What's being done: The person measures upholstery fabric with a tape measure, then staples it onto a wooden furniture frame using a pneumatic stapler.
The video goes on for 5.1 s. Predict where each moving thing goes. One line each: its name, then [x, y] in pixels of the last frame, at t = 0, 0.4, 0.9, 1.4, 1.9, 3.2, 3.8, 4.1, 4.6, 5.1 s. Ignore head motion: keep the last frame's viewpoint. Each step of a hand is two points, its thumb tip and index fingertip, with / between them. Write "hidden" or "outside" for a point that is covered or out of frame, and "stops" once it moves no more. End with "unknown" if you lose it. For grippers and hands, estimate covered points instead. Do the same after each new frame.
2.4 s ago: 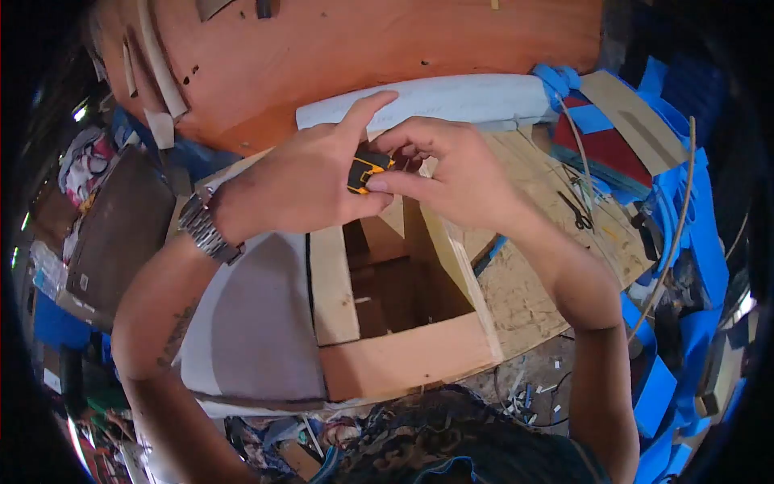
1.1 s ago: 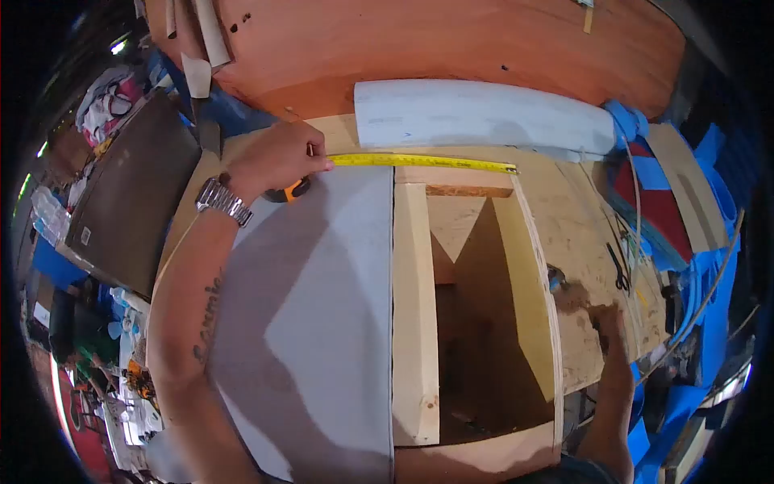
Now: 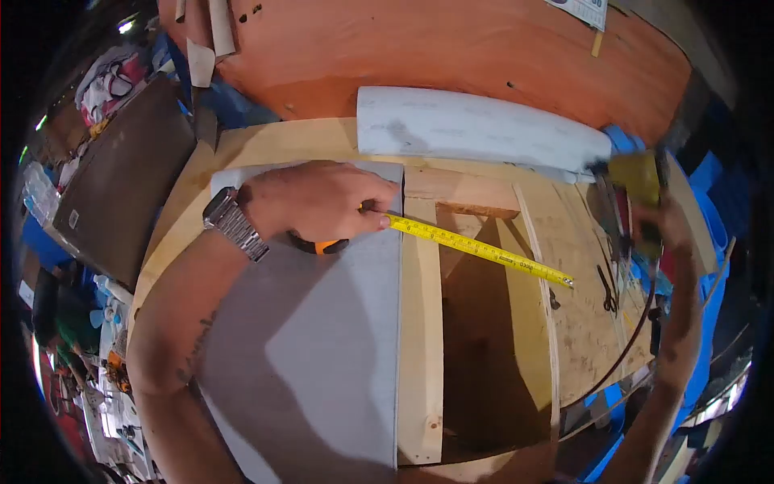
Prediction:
black and orange tape measure: [321, 244] [320, 245] [322, 246] [321, 244] [244, 312] outside outside outside outside outside
green pneumatic stapler: [635, 194] [476, 117] [457, 127] [457, 128] [680, 238] [626, 374] [644, 384] [684, 430] outside outside
left hand: [378, 225]/[360, 216] [379, 225]/[363, 216] [378, 226]/[364, 217] [381, 223]/[369, 215] [333, 286]/[306, 280] outside outside outside stops
right hand: [633, 212]/[634, 199] [480, 136]/[496, 140] [458, 147]/[470, 145] [460, 148]/[474, 147] [676, 261]/[671, 239] [619, 384]/[626, 376] [638, 398]/[646, 382] [652, 465]/[663, 431] outside outside

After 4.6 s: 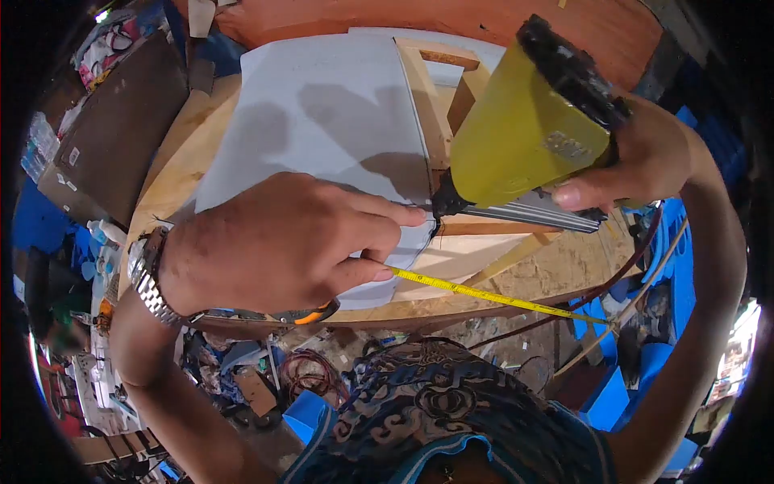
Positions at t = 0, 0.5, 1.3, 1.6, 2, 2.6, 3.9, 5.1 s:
black and orange tape measure: [308, 315] [310, 313] [308, 80] [304, 78] [295, 91] [303, 74] [310, 101] [326, 104]
green pneumatic stapler: [538, 139] [521, 140] [649, 117] [639, 148] [608, 106] [596, 92] [593, 17] [452, 44]
left hand: [368, 267]/[351, 254] [367, 266]/[351, 254] [365, 66]/[348, 75] [359, 70]/[338, 76] [346, 73]/[327, 73] [353, 59]/[337, 60] [355, 87]/[344, 75] [382, 92]/[374, 80]
right hand: [562, 204]/[541, 165] [538, 201]/[539, 172] [643, 124]/[642, 122] [633, 155]/[636, 159] [608, 118]/[609, 114] [596, 103]/[605, 106] [592, 21]/[592, 23] [460, 49]/[467, 47]

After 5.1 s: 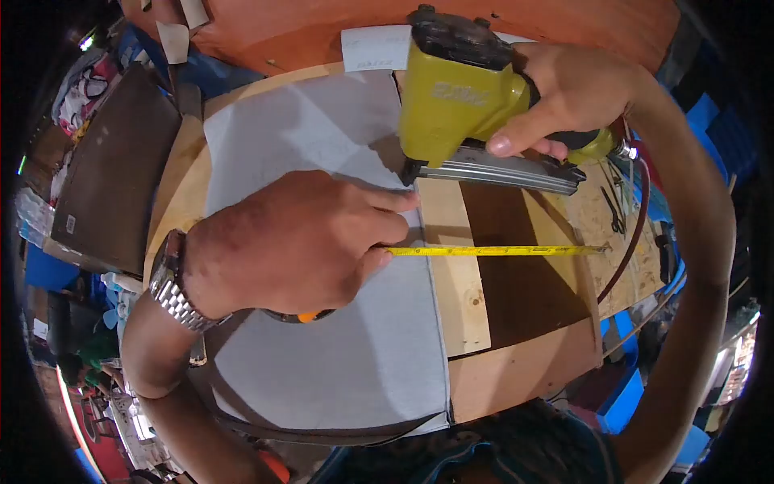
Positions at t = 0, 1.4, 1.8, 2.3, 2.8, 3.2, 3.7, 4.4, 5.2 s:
black and orange tape measure: [302, 315] [325, 411] [321, 398] [325, 392] [314, 381] [345, 397] [335, 390] [552, 442] outside
green pneumatic stapler: [484, 115] [605, 249] [587, 258] [590, 264] stops
long thin cardboard strip: hidden [641, 177] [641, 177] [640, 180] [585, 286] [561, 284] [562, 326] [619, 374] [485, 483]
left hand: [380, 257]/[365, 245] [344, 342]/[337, 335] [322, 330]/[301, 321] [311, 319]/[304, 328] [305, 313]/[298, 296] [374, 324]/[370, 321] [354, 319]/[353, 316] [575, 420]/[568, 418] [468, 482]/[465, 476]
right hand: [503, 155]/[511, 131] [608, 271]/[617, 252] [599, 267]/[600, 251] [630, 220]/[628, 223] [559, 309]/[557, 306] [542, 290]/[551, 290] [559, 296]/[569, 294] [538, 405]/[538, 401] [486, 450]/[483, 438]

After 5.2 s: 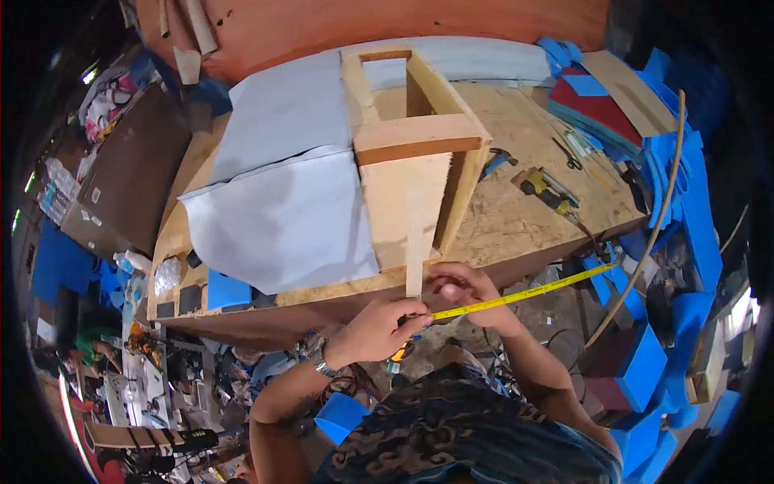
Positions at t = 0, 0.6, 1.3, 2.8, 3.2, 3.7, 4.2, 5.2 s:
black and orange tape measure: [398, 355] [334, 274] [244, 176] [226, 184] [258, 148] [249, 183] stops
yellow pencil: [601, 173] hidden hidden hidden [576, 92] [435, 64] [363, 97] [365, 102]
long thin cardboard strip: [415, 248] [392, 170] [604, 149] hidden hidden hidden hidden hidden
left hand: [426, 324]/[423, 320] [344, 235]/[336, 235] [270, 144]/[264, 142] [245, 164]/[235, 160] [295, 128]/[286, 127] [289, 144]/[271, 146] stops
right hand: [442, 290]/[434, 274] [406, 213]/[413, 209] [657, 69]/[661, 63] [603, 169]/[606, 166] [577, 108]/[575, 108] [485, 71]/[463, 80] [354, 128]/[354, 126] [354, 130]/[357, 128]

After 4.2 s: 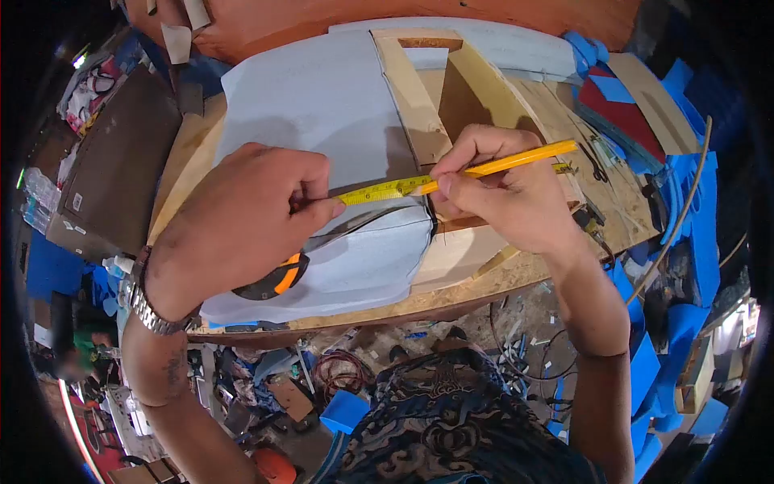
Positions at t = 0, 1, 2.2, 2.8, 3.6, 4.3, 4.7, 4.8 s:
black and orange tape measure: [273, 277] [270, 273] [334, 299] [332, 296] [345, 354] [340, 337] [511, 329] [524, 295]
yellow pencil: [496, 166] [500, 180] [495, 329] [462, 310] [465, 308] [491, 309] [555, 314] [544, 294]
left hand: [331, 208]/[295, 209] [331, 207]/[300, 203] [350, 284]/[339, 286] [356, 280]/[338, 287] [367, 293]/[340, 303] [354, 286]/[335, 286] [519, 296]/[512, 300] [537, 270]/[530, 274]
right hand: [444, 189]/[442, 183] [447, 195]/[449, 187] [463, 298]/[468, 295] [429, 272]/[434, 279] [423, 279]/[427, 270] [447, 287]/[445, 284] [543, 314]/[536, 307] [539, 294]/[532, 287]

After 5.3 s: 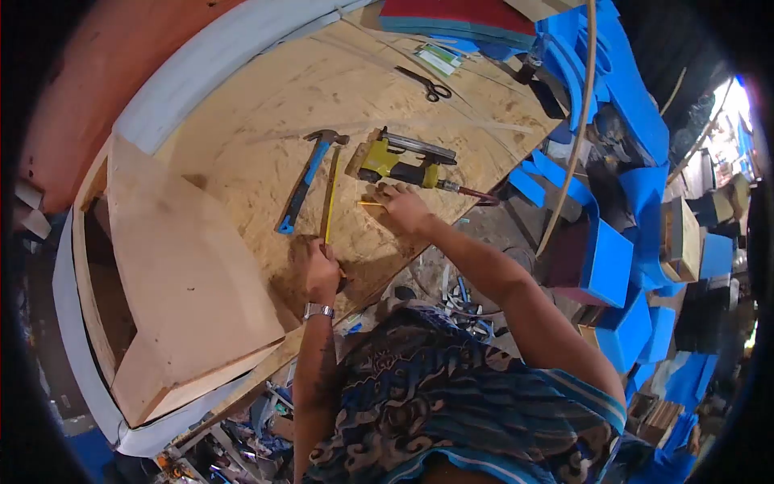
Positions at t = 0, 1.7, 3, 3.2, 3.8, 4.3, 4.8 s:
green pneumatic stapler: [403, 161] hidden [69, 374] [68, 365] [68, 366] [67, 351] [67, 345]
long thin cardboard strip: [490, 125] hidden [127, 462] [116, 451] [116, 446] stops

